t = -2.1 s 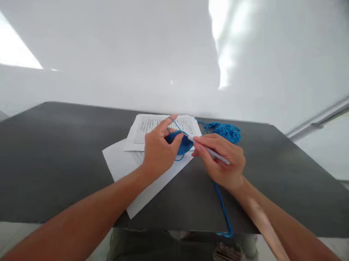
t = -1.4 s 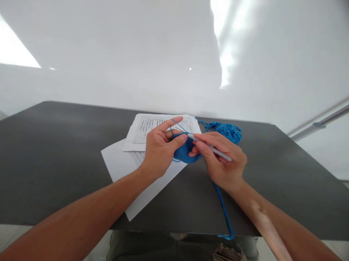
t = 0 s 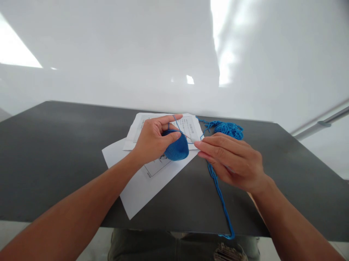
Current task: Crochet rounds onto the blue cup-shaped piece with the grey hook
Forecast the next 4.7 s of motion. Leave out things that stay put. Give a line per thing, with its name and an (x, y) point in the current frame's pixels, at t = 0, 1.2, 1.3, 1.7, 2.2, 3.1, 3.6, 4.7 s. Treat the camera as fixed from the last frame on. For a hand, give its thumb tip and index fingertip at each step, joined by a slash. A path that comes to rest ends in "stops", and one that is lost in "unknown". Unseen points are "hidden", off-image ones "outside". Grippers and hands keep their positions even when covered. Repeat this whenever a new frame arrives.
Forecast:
blue cup-shaped crochet piece: (177, 146) (180, 148) (179, 147) (182, 148) (181, 155) (174, 160) (180, 156) (187, 151)
grey crochet hook: (212, 154) (198, 152) (197, 149) (213, 145) (223, 142) (228, 145) (213, 134) (216, 136)
left hand: (185, 135)/(183, 117) (192, 132)/(184, 117) (191, 130)/(186, 115) (188, 130)/(188, 116) (188, 135)/(191, 123) (185, 143)/(189, 135) (191, 140)/(191, 131) (194, 142)/(191, 128)
right hand: (202, 154)/(191, 148) (190, 148)/(180, 136) (190, 149)/(179, 139) (200, 146)/(197, 130) (210, 144)/(208, 134) (216, 147)/(210, 140) (216, 126)/(206, 131) (212, 131)/(205, 130)

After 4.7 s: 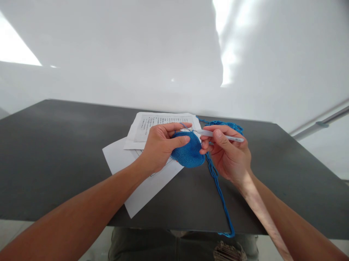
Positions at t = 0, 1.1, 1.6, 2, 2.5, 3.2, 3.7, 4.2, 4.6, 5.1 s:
grey crochet hook: (217, 135) (223, 138) (225, 139) (224, 137) (221, 136) (225, 136) (226, 137) (226, 137) (227, 139) (226, 142)
left hand: (195, 141)/(192, 127) (194, 140)/(190, 125) (195, 136)/(189, 123) (194, 138)/(190, 124) (195, 139)/(190, 123) (197, 137)/(190, 119) (197, 137)/(191, 119) (197, 136)/(190, 119) (195, 137)/(188, 120) (191, 138)/(185, 118)
right hand: (214, 131)/(207, 130) (216, 135)/(211, 131) (216, 137)/(212, 132) (220, 132)/(214, 130) (217, 133)/(212, 130) (219, 133)/(215, 128) (222, 134)/(217, 128) (221, 134)/(216, 129) (220, 138)/(216, 131) (213, 141)/(211, 134)

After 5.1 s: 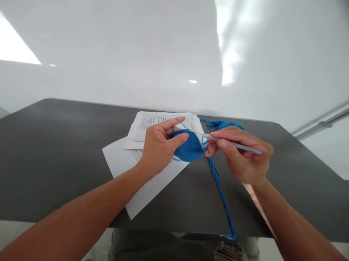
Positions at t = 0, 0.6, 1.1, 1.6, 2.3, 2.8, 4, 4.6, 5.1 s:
blue cup-shaped crochet piece: (188, 146) (184, 142) (188, 147) (188, 148) (186, 148) (180, 145) (185, 146) (183, 146) (182, 151)
grey crochet hook: (228, 143) (224, 146) (214, 145) (213, 150) (214, 151) (215, 153) (206, 145) (215, 143) (228, 141)
left hand: (192, 138)/(186, 118) (187, 134)/(183, 116) (197, 138)/(192, 118) (198, 135)/(189, 119) (197, 133)/(188, 115) (190, 132)/(183, 114) (196, 131)/(186, 117) (192, 128)/(188, 117) (192, 133)/(190, 123)
right hand: (216, 141)/(213, 134) (207, 144)/(204, 137) (201, 144)/(198, 136) (200, 147)/(195, 137) (202, 152)/(197, 140) (205, 152)/(191, 147) (196, 142)/(188, 132) (203, 146)/(201, 131) (215, 142)/(212, 134)

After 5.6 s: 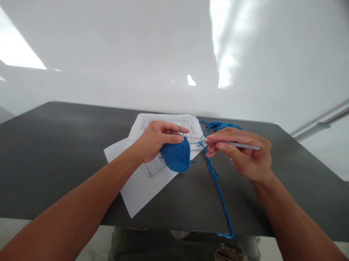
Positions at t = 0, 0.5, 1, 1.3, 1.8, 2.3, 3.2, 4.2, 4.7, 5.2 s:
blue cup-shaped crochet piece: (176, 154) (178, 155) (186, 153) (188, 150) (187, 152) (187, 152) (184, 146) (185, 146) (183, 147) (182, 145)
grey crochet hook: (227, 143) (230, 136) (211, 136) (215, 134) (216, 136) (221, 138) (224, 143) (209, 148) (205, 151) (210, 150)
left hand: (189, 140)/(188, 133) (191, 143)/(190, 135) (196, 140)/(193, 130) (196, 141)/(193, 130) (196, 142)/(192, 127) (195, 142)/(191, 126) (188, 137)/(186, 122) (195, 136)/(190, 121) (191, 129)/(187, 119) (192, 130)/(186, 118)
right hand: (214, 146)/(210, 138) (227, 133)/(217, 133) (209, 131)/(201, 130) (215, 130)/(208, 128) (213, 132)/(206, 129) (214, 134)/(210, 131) (212, 141)/(207, 135) (197, 146)/(192, 137) (195, 148)/(188, 135) (199, 150)/(192, 137)

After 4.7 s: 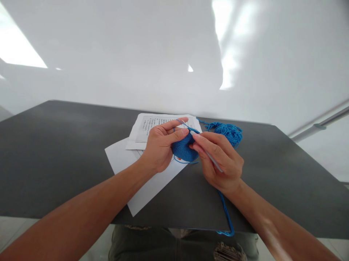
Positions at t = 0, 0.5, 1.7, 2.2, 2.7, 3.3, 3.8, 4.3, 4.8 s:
blue cup-shaped crochet piece: (184, 146) (183, 145) (183, 143) (183, 145) (185, 146) (182, 150) (176, 152) (175, 155) (177, 157)
grey crochet hook: (206, 151) (211, 149) (209, 135) (200, 146) (210, 144) (223, 140) (224, 145) (228, 144) (229, 142)
left hand: (193, 129)/(188, 119) (194, 130)/(187, 118) (192, 132)/(186, 117) (193, 130)/(185, 118) (193, 128)/(189, 120) (192, 133)/(190, 128) (188, 138)/(186, 134) (188, 142)/(188, 139) (189, 146)/(189, 143)
right hand: (197, 148)/(190, 135) (200, 150)/(194, 137) (207, 128)/(198, 127) (192, 144)/(186, 136) (197, 145)/(196, 131) (210, 142)/(210, 133) (211, 149)/(207, 140) (215, 147)/(212, 141) (222, 143)/(217, 138)

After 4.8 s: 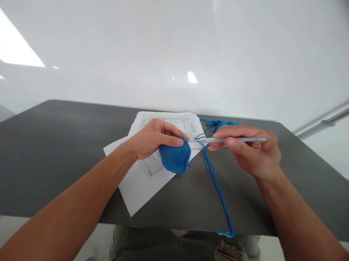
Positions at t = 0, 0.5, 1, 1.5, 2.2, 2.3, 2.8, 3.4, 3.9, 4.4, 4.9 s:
blue cup-shaped crochet piece: (176, 156) (181, 150) (192, 150) (193, 147) (192, 148) (193, 148) (195, 146) (191, 150) (189, 149) (192, 154) (192, 154)
grey crochet hook: (231, 140) (215, 132) (212, 132) (213, 133) (208, 138) (210, 137) (218, 133) (217, 134) (219, 132) (218, 137) (221, 137)
left hand: (188, 144)/(188, 141) (190, 134)/(188, 132) (199, 139)/(196, 137) (199, 142)/(198, 127) (196, 142)/(191, 123) (197, 143)/(193, 124) (202, 137)/(200, 140) (201, 140)/(195, 140) (198, 133)/(195, 142) (199, 142)/(193, 123) (197, 141)/(191, 122)
right hand: (222, 141)/(218, 136) (216, 128)/(208, 129) (211, 130)/(206, 125) (207, 130)/(207, 124) (193, 139)/(198, 128) (197, 137)/(200, 127) (204, 132)/(210, 125) (206, 130)/(208, 126) (207, 128)/(211, 122) (205, 133)/(208, 128) (206, 136)/(209, 130)

